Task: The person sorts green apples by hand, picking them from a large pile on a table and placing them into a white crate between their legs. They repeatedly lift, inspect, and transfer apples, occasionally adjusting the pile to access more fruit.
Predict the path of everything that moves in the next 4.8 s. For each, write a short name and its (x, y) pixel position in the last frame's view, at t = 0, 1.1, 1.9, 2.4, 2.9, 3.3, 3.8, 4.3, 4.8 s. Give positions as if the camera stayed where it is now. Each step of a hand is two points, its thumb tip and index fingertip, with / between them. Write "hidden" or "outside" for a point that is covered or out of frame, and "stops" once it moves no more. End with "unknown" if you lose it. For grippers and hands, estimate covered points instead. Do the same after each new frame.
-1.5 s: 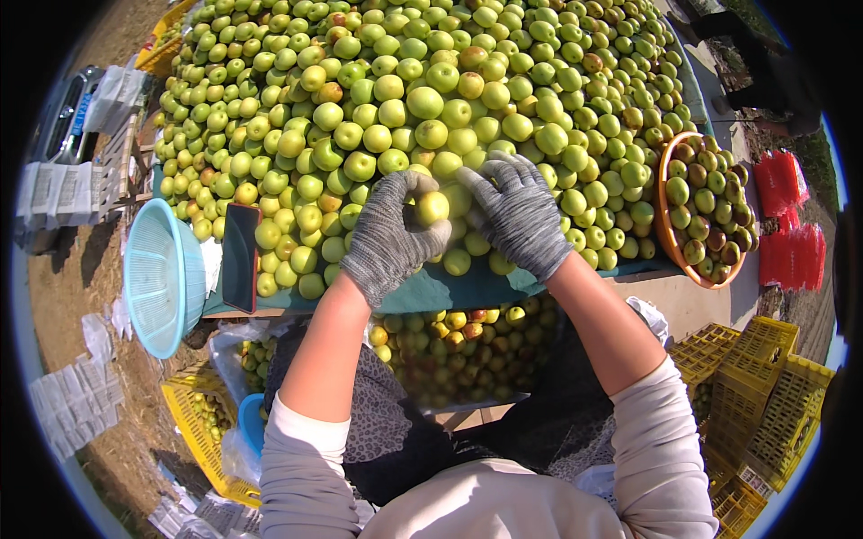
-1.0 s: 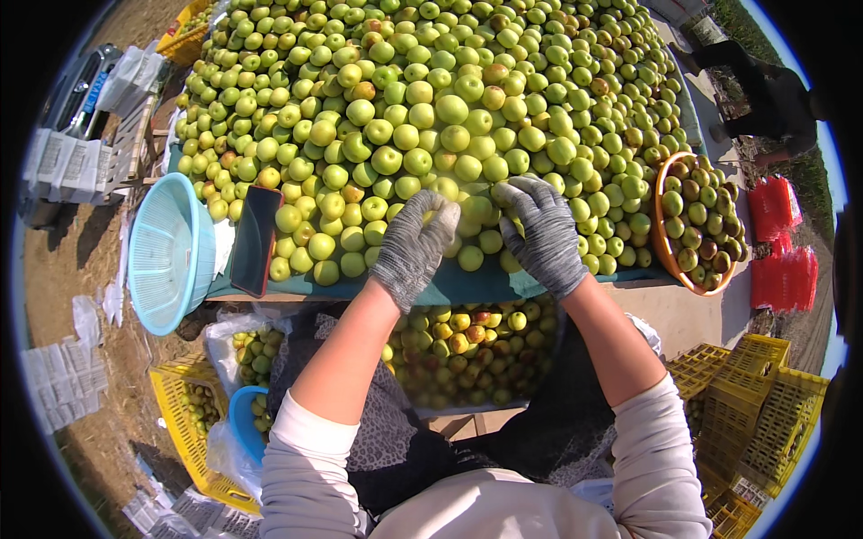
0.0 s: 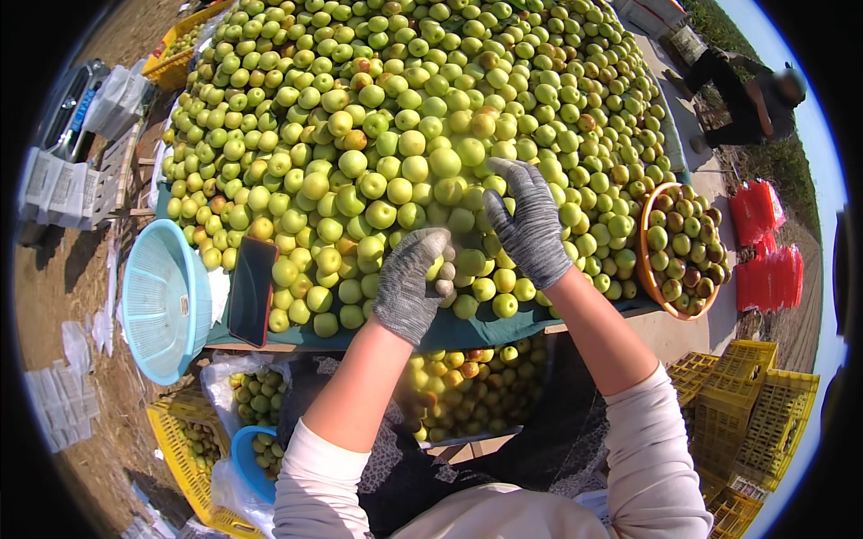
green apple: (434, 267) (417, 260) (416, 262) (422, 254) (421, 255) (423, 252) (405, 253) (408, 265) (413, 267)
red and yellow apple: hidden hidden hidden hidden hidden (516, 158) (406, 225) (397, 242) (402, 247)
left hand: (436, 235)/(441, 234) (418, 226)/(430, 214) (431, 230)/(447, 233) (418, 209)/(448, 207) (420, 215)/(449, 213) (412, 203)/(444, 201) (394, 214)/(415, 225) (375, 225)/(406, 261) (386, 233)/(414, 266)
right hand: (483, 198)/(490, 163) (436, 164)/(455, 142) (577, 85)/(583, 83) (472, 184)/(467, 159) (573, 131)/(581, 131) (498, 167)/(495, 143) (628, 100)/(633, 97) (586, 90)/(596, 81) (624, 67)/(626, 68)

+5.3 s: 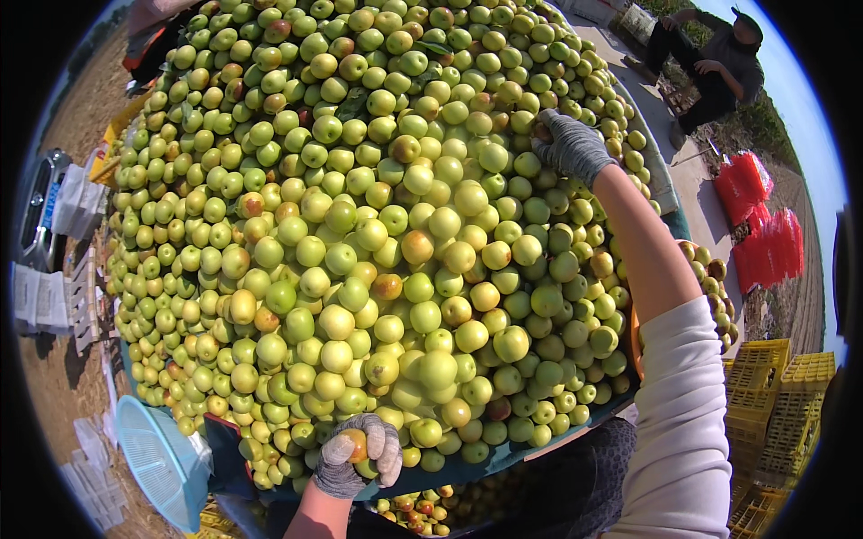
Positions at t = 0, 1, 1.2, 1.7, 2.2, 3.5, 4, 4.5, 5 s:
green apple: (367, 466) outside outside outside outside hidden hidden hidden hidden
red and yellow apple: (353, 445) (315, 535) outside outside outside hidden hidden hidden hidden
dark red blushed apple: (543, 132) (472, 485) hidden hidden hidden hidden hidden hidden hidden
left hand: (336, 440)/(369, 456) (275, 516)/(326, 535) (267, 529)/outside (274, 537)/outside outside (416, 523)/(410, 508) (416, 527)/(412, 513) (461, 513)/(478, 508) (457, 482)/(443, 460)
right hand: (538, 141)/(547, 127) (450, 489)/(454, 483) (457, 522)/(459, 512) (431, 477)/(426, 464) (435, 471)/(418, 456) (422, 532)/(412, 521) (418, 531)/(416, 522) outside/(459, 535) (518, 441)/(520, 420)

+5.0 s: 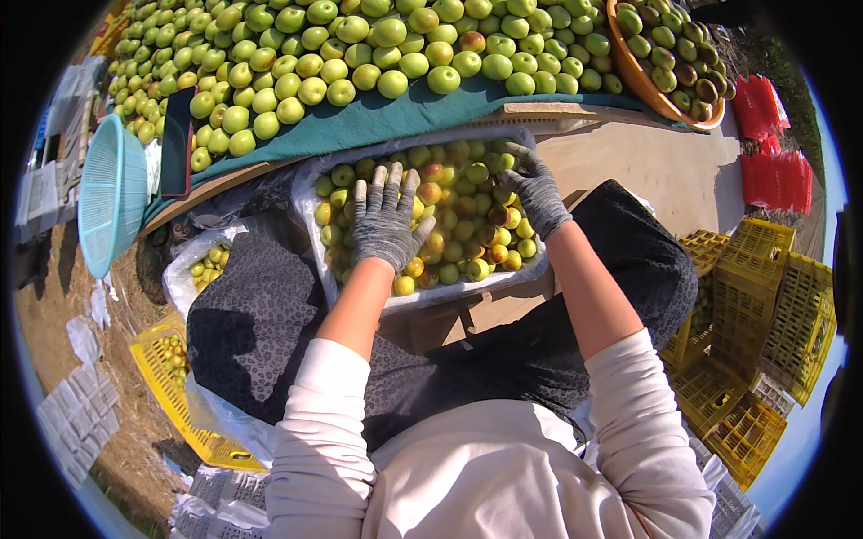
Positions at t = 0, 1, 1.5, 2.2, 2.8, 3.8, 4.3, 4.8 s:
yellow-green apple: hidden hidden hidden hidden hidden outside (471, 99) (431, 235)
left hand: (428, 217)/(412, 170) (436, 225)/(423, 176) (433, 222)/(424, 173) (436, 94)/(439, 76) (392, 31)/(409, 31) outside/(235, 7) outside (205, 85)/(210, 39)
right hand: (503, 173)/(505, 151) (476, 163)/(489, 131) (505, 131)/(497, 118) (522, 17)/outside outside outside (489, 63)/(451, 75) (421, 259)/(424, 219)

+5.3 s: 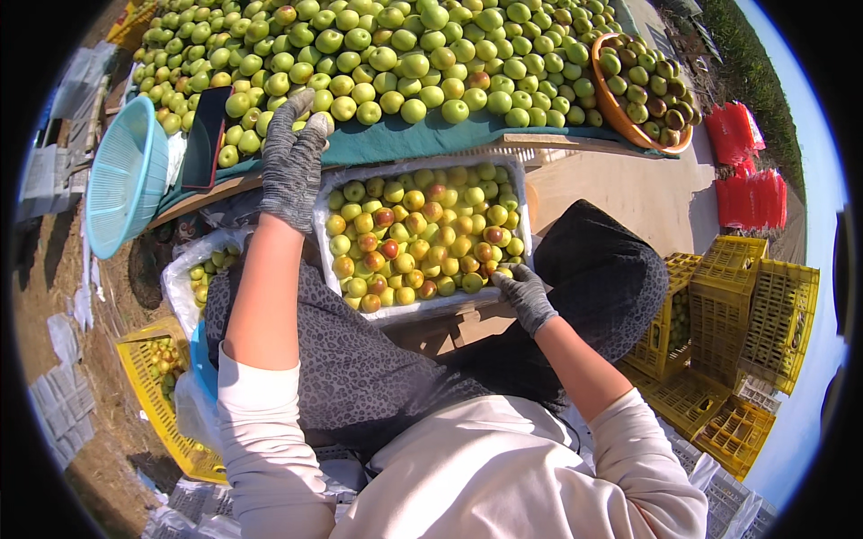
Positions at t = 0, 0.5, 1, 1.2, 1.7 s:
left hand: (319, 115)/(311, 93) (378, 148)/(369, 113) (395, 160)/(382, 124) (413, 153)/(399, 118) (414, 134)/(400, 98)
right hand: (493, 274)/(497, 268) (542, 44)/(578, 35) (468, 80)/(457, 46) (438, 40)/(423, 11) (478, 14)/outside

